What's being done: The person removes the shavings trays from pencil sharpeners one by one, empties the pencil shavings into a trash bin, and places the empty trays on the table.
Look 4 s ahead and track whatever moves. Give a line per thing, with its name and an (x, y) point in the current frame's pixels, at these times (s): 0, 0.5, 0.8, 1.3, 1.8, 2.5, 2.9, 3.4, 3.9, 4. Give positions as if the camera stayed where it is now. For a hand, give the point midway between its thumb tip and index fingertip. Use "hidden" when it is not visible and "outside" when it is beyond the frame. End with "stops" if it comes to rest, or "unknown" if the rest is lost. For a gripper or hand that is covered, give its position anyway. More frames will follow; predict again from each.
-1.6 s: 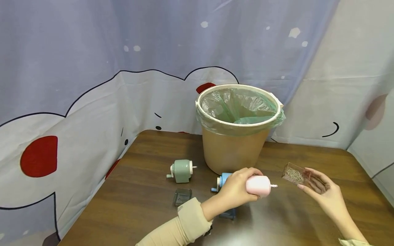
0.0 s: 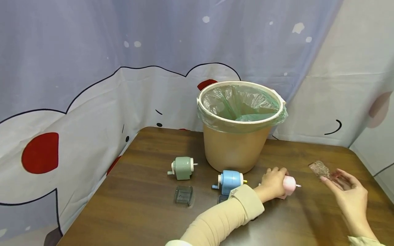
clear pink shavings tray: (323, 171) (320, 170) (317, 170) (306, 169) (288, 170) (263, 172) (252, 170) (252, 157) (256, 148) (257, 143)
left hand: (282, 185) (281, 179) (270, 173) (251, 170) (219, 165) (205, 173) (200, 165) (195, 113) (200, 93) (200, 93)
right hand: (323, 173) (321, 173) (318, 172) (306, 171) (290, 172) (265, 174) (255, 170) (257, 155) (260, 146) (261, 142)

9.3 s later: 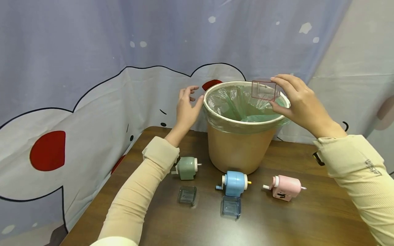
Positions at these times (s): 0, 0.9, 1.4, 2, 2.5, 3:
clear pink shavings tray: (265, 91) (301, 121) (303, 158) (288, 192) (280, 205) (279, 209)
left hand: (199, 93) (194, 132) (184, 152) (178, 163) (175, 167) (176, 168)
right hand: (268, 92) (306, 123) (309, 161) (293, 193) (283, 204) (281, 207)

